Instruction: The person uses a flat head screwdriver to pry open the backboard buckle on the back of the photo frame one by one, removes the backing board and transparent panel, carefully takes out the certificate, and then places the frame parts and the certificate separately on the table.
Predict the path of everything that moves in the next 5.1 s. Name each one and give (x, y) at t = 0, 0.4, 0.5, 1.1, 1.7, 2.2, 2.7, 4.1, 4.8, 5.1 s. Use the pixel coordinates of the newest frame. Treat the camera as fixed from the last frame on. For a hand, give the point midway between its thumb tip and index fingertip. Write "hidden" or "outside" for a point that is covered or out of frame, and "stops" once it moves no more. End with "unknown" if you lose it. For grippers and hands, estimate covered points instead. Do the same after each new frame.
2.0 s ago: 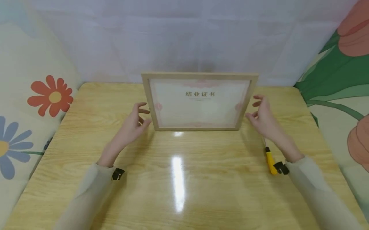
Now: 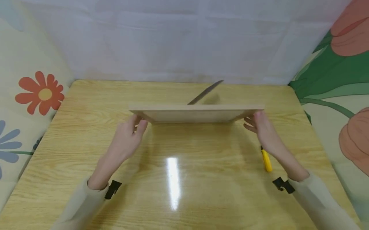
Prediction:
wooden photo frame: (196, 114) (195, 128) (196, 132) (194, 146) (194, 141) (195, 141) (196, 140) (198, 137) stops
yellow flat head screwdriver: (265, 157) (265, 157) (265, 157) (265, 157) (265, 157) (265, 157) (265, 157) (265, 157) (261, 151) (253, 128)
left hand: (136, 116) (133, 127) (133, 132) (136, 158) (142, 158) (142, 158) (144, 156) (148, 153) (147, 136) (149, 136)
right hand: (238, 107) (240, 121) (240, 131) (232, 158) (223, 157) (221, 159) (222, 157) (224, 137) (252, 154) (245, 133)

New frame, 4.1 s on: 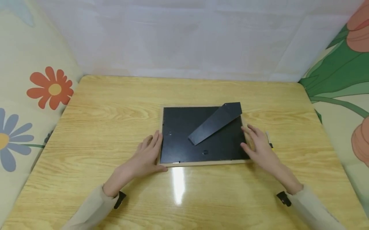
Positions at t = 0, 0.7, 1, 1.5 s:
yellow flat head screwdriver: (270, 144) (269, 151) (263, 128) (211, 119)
left hand: (153, 150) (153, 132) (155, 133) (161, 132)
right hand: (229, 135) (258, 154) (252, 132) (203, 121)

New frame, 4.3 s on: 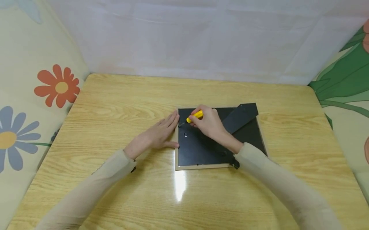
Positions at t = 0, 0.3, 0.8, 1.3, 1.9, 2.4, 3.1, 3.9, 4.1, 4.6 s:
yellow flat head screwdriver: (192, 118) (188, 116) (189, 114) (178, 112) (219, 122) (265, 152) (262, 164) (258, 121) (258, 121) (266, 134)
right hand: (178, 117) (175, 114) (176, 112) (164, 113) (203, 114) (241, 139) (237, 149) (238, 109) (237, 110) (248, 122)

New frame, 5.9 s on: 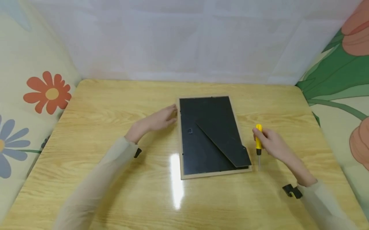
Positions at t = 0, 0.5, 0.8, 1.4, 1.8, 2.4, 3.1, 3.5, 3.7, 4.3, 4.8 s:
yellow flat head screwdriver: (259, 144) (209, 101) (203, 101) (202, 103) (198, 101) (198, 100) (190, 99) (183, 96) (182, 96) (221, 105) (245, 139)
left hand: (166, 113) (170, 114) (170, 112) (172, 113) (172, 112) (172, 116) (172, 117) (172, 117) (171, 117) (171, 137) (173, 161)
right hand: (240, 133) (202, 97) (195, 97) (194, 100) (189, 97) (186, 97) (176, 97) (169, 95) (168, 95) (205, 100) (225, 133)

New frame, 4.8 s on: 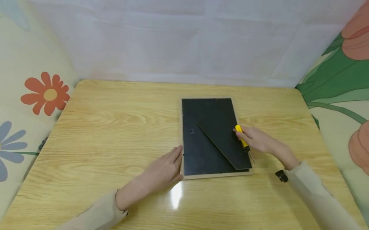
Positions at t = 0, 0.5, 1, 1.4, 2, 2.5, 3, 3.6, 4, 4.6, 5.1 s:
wooden photo frame: (212, 135) (212, 134) (212, 128) stops
yellow flat head screwdriver: (244, 142) (245, 138) (243, 120) (208, 141) (207, 139) (203, 136) (197, 137) (187, 133) (185, 132) (233, 127) (244, 123)
left hand: (172, 163) (172, 162) (174, 152) (176, 146) (175, 145) (175, 146) (175, 146) (176, 146) (176, 146) (178, 149) (192, 179)
right hand: (224, 135) (224, 128) (226, 115) (198, 137) (199, 135) (193, 133) (183, 135) (173, 132) (171, 131) (213, 117) (224, 116)

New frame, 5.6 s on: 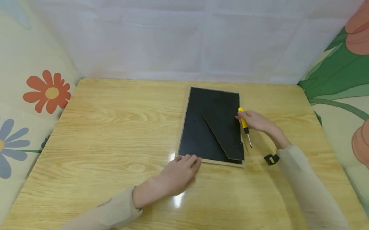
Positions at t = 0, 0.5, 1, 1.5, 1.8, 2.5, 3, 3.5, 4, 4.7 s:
wooden photo frame: (212, 125) (213, 124) (214, 123) (220, 124) stops
yellow flat head screwdriver: (244, 125) (244, 135) (253, 129) (253, 147) (251, 148) (206, 114) (204, 118) (205, 122) stops
left hand: (186, 166) (168, 149) (170, 141) (170, 122) (169, 121) (173, 126) (174, 127) (174, 128) (172, 132) unknown
right hand: (226, 118) (226, 127) (237, 122) (235, 139) (233, 139) (196, 110) (194, 113) (196, 117) stops

